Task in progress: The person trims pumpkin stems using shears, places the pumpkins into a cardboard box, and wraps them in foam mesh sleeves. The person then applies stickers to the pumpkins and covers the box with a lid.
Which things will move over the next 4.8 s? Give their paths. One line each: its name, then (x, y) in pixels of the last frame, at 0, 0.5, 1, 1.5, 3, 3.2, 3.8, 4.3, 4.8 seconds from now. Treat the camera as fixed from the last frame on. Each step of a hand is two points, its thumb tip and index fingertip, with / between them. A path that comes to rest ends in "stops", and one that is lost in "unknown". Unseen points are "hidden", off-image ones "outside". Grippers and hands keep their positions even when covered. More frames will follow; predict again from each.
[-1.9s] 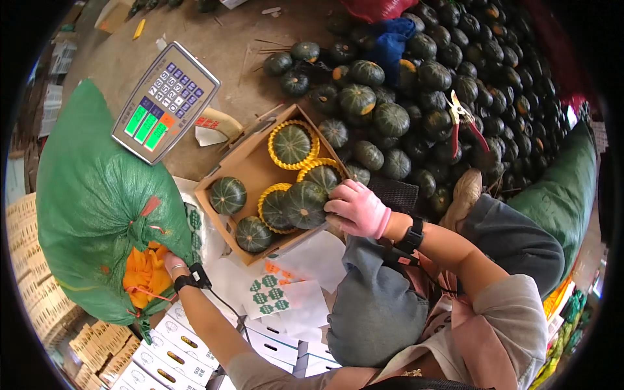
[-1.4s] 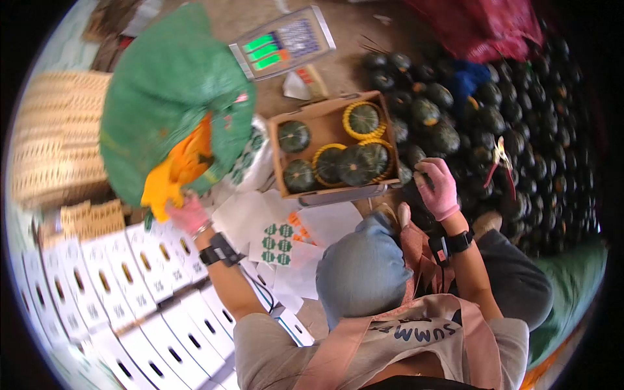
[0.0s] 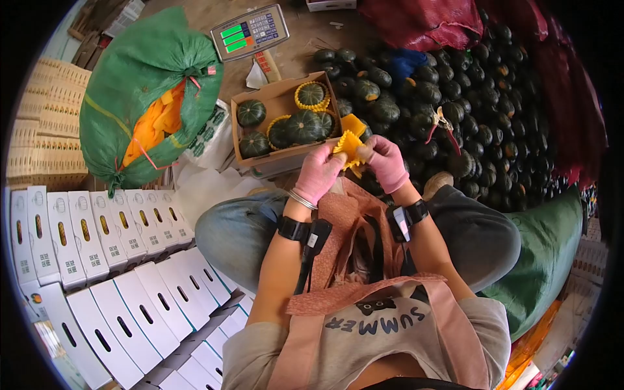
dark green pumpkin: (304, 127) (304, 127) (304, 127) (304, 127) (286, 129) (285, 129) (265, 93) (280, 103) (279, 103)
dark green pumpkin: (251, 113) (251, 113) (251, 113) (251, 113) (251, 113) (251, 113) (250, 110) (253, 113) (294, 116)
yellow foam mesh sleeve: (349, 148) (343, 160) (338, 169) (317, 151) (286, 129) (285, 130) (262, 90) (280, 102) (279, 104)
yellow foam mesh sleeve: (356, 168) (367, 162) (378, 158) stops
left hand: (347, 155)/(347, 151) (318, 149)/(328, 139) (331, 163)/(331, 161) (296, 143)/(306, 145) (279, 126)/(276, 116) (277, 127)/(273, 116) (257, 113)/(249, 97) (261, 124)/(253, 99) (299, 129)/(297, 97)
right hand: (360, 151)/(365, 151) (357, 162)/(343, 149) (340, 167)/(335, 158) (334, 126)/(325, 132) (306, 127)/(299, 116) (304, 125)/(298, 115) (261, 106)/(270, 76) (269, 117)/(273, 92) (352, 102)/(360, 103)

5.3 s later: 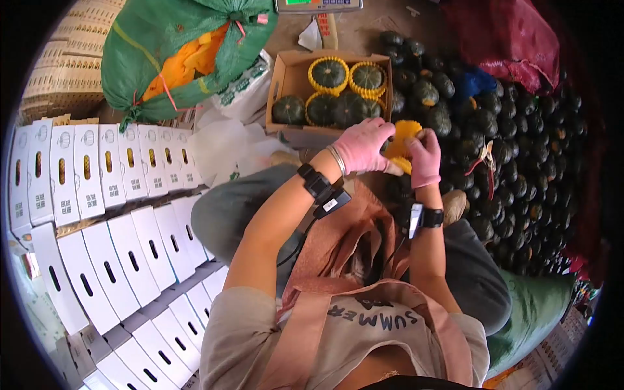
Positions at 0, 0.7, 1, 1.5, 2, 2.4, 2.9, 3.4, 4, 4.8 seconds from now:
dark green pumpkin: (352, 110) (352, 110) (352, 110) (352, 110) (352, 110) (352, 110) (352, 110) (352, 110) (326, 110) (327, 106)
yellow foam mesh sleeve: (402, 142) (394, 153) (383, 172) (387, 176) (371, 185) (359, 168) (349, 117) (328, 98) (327, 107) (327, 107)
left hand: (395, 165)/(390, 135) (376, 162)/(379, 151) (365, 159)/(376, 153) (388, 176)/(385, 161) (361, 186)/(365, 181) (339, 138)/(359, 146) (333, 99)/(332, 97) (310, 89)/(308, 88) (306, 90)/(307, 89) (322, 115)/(321, 87)
right hand: (408, 136)/(413, 136) (399, 172)/(413, 157) (405, 189)/(401, 169) (388, 176)/(392, 157) (376, 180)/(377, 171) (393, 156)/(371, 152) (361, 112)/(366, 107) (344, 84)/(348, 84) (346, 88)/(349, 89) (350, 116)/(342, 93)

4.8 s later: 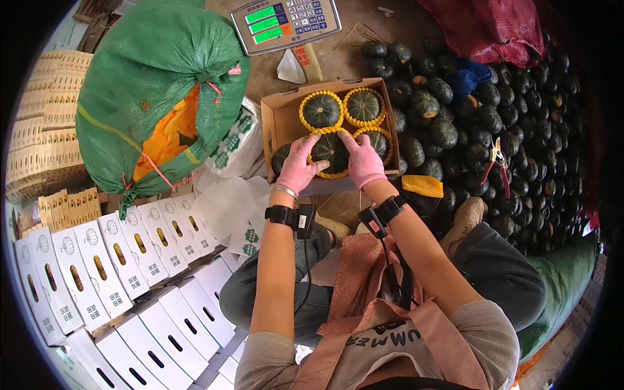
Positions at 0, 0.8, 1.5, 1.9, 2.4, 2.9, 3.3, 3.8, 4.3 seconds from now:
dark green pumpkin: (330, 153) (299, 132) (292, 118) stops
dark green pumpkin: (282, 159) (282, 159) (282, 159) (282, 159) (297, 147) (357, 157) stops
yellow foam mesh sleeve: (330, 153) (302, 134) (293, 119) stops
yellow foam mesh sleeve: (422, 185) (422, 185) (422, 185) (422, 185) (414, 186) (406, 170) (406, 208) (404, 229) (404, 240)
left hand: (327, 165)/(318, 134) (292, 163)/(286, 110) (270, 123)/(296, 95) (287, 129)/(290, 102) (312, 167)/(305, 130) (417, 212)/(407, 194) (423, 247)/(408, 223) (389, 237)/(398, 225) (405, 243)/(401, 233)
right hand: (356, 158)/(342, 134) (327, 131)/(330, 119) (301, 144)/(304, 127) (359, 131)/(354, 120) (421, 206)/(428, 188) (425, 181)/(417, 186) (419, 223)/(416, 213) (430, 233)/(427, 219) (408, 237)/(407, 223)

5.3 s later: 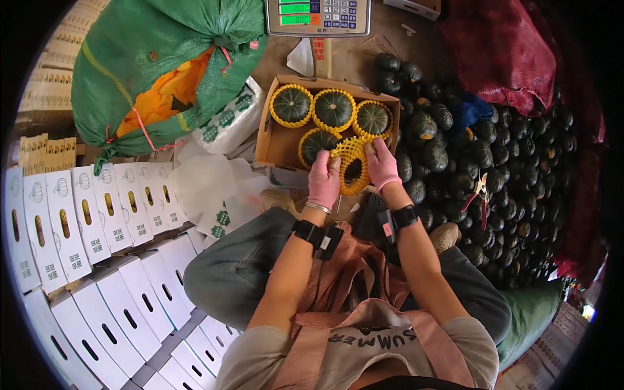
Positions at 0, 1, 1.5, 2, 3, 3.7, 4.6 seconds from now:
dark green pumpkin: (351, 161) (331, 147) (334, 145) (279, 123) (281, 145) stops
yellow foam mesh sleeve: (351, 164) (331, 146) (335, 145) (275, 120) (276, 145) (274, 146) (283, 147)
left hand: (334, 158)/(326, 153) (325, 148)/(316, 122) (333, 169)/(325, 124) (260, 149)/(256, 144) (262, 156)/(261, 145) (264, 159)/(260, 146) (217, 230)/(216, 228)
right hand: (365, 145)/(368, 145) (354, 147)/(347, 128) (355, 147)/(361, 127) (269, 139)/(297, 103) (272, 164)/(273, 129) (273, 161)/(273, 129) (306, 158)/(295, 143)

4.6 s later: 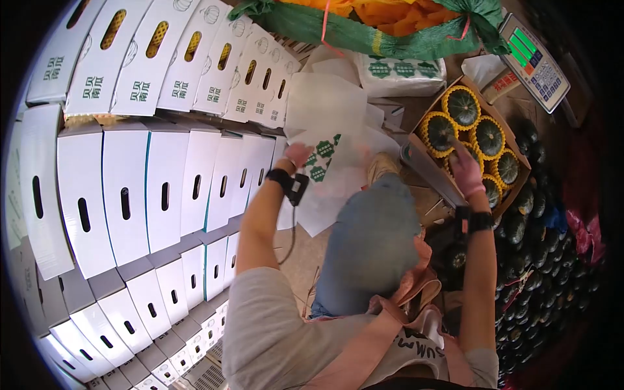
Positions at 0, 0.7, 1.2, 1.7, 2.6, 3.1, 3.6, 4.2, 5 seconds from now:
white sheet of green stickers: (322, 161) (334, 133) (529, 254) (489, 255) (433, 212) (426, 205) (434, 205) (446, 220) (418, 213)
green label sticker: hidden hidden (523, 277) (502, 267) (474, 173) (464, 163) stops
green label sticker: hidden hidden (504, 240) (484, 239) (436, 201) (429, 195) (440, 198) (451, 216) (446, 136)
green label sticker: hidden hidden (497, 233) (476, 225) (418, 181) (413, 173) (424, 178) (440, 200) (415, 184)
green label sticker: hidden hidden (495, 298) (487, 277) (439, 240) (431, 236) (442, 238) (455, 246) (425, 243)
green label sticker: hidden hidden (477, 281) (472, 262) (419, 222) (413, 215) (424, 218) (439, 232) (409, 221)
left hand: (312, 156)/(310, 153) (311, 125)/(301, 125) (519, 155)/(521, 138) (485, 177)/(483, 176) (420, 182)/(422, 176) (414, 174)/(416, 169) (425, 178)/(427, 174) (443, 195)/(443, 198) (413, 190)/(414, 182)
right hand: (454, 159)/(453, 140) (485, 218)/(491, 202) (522, 275)/(555, 266) (504, 268)/(510, 264) (481, 175)/(489, 165) (468, 166)/(468, 160) (446, 205)/(455, 191) (461, 220)/(464, 213) (459, 136)/(465, 130)

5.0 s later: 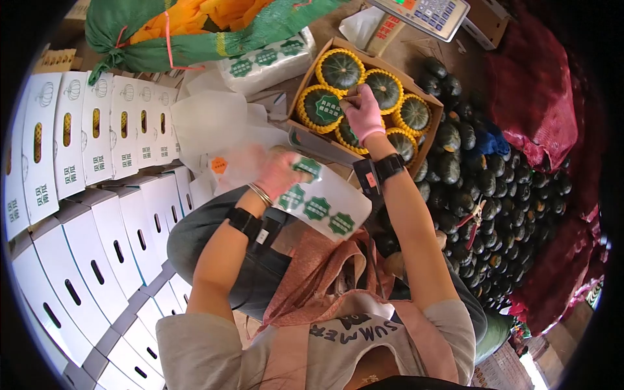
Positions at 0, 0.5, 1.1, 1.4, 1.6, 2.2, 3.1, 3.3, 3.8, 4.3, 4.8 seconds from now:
white sheet of green stickers: (320, 198) (320, 193) (341, 201) (339, 210) (341, 208) (350, 197) (384, 190) (349, 117) (349, 149) (348, 142) (335, 137)
green label sticker: (308, 170) (309, 167) (376, 160) (404, 158) (400, 153) stops
green label sticker: (341, 223) (338, 220) (374, 235) (366, 235) (367, 236) (380, 223) (455, 190) (457, 122) (415, 114) (417, 102) hidden
green label sticker: (316, 208) (317, 205) (343, 218) (334, 219) (337, 220) (346, 209) (420, 157) (369, 80) (362, 136) (366, 132) (380, 100)
left hand: (308, 176)/(308, 167) (309, 177)/(312, 166) (326, 162)/(328, 162) (326, 170)/(326, 168) (328, 171)/(328, 170) (326, 158)/(326, 160) (382, 106)/(383, 103) (335, 62)/(340, 63) (334, 117)/(337, 115) (336, 119)/(339, 115) (317, 107)/(321, 108)
right hand: (342, 103)/(347, 94) (323, 107)/(324, 103) (358, 204)/(359, 193) (406, 159)/(423, 149) (400, 154)/(418, 142) (393, 222)/(408, 181) (456, 202)/(455, 191) (460, 134)/(462, 126) (424, 114)/(423, 110) (390, 134)/(395, 121) (391, 104)/(398, 92)

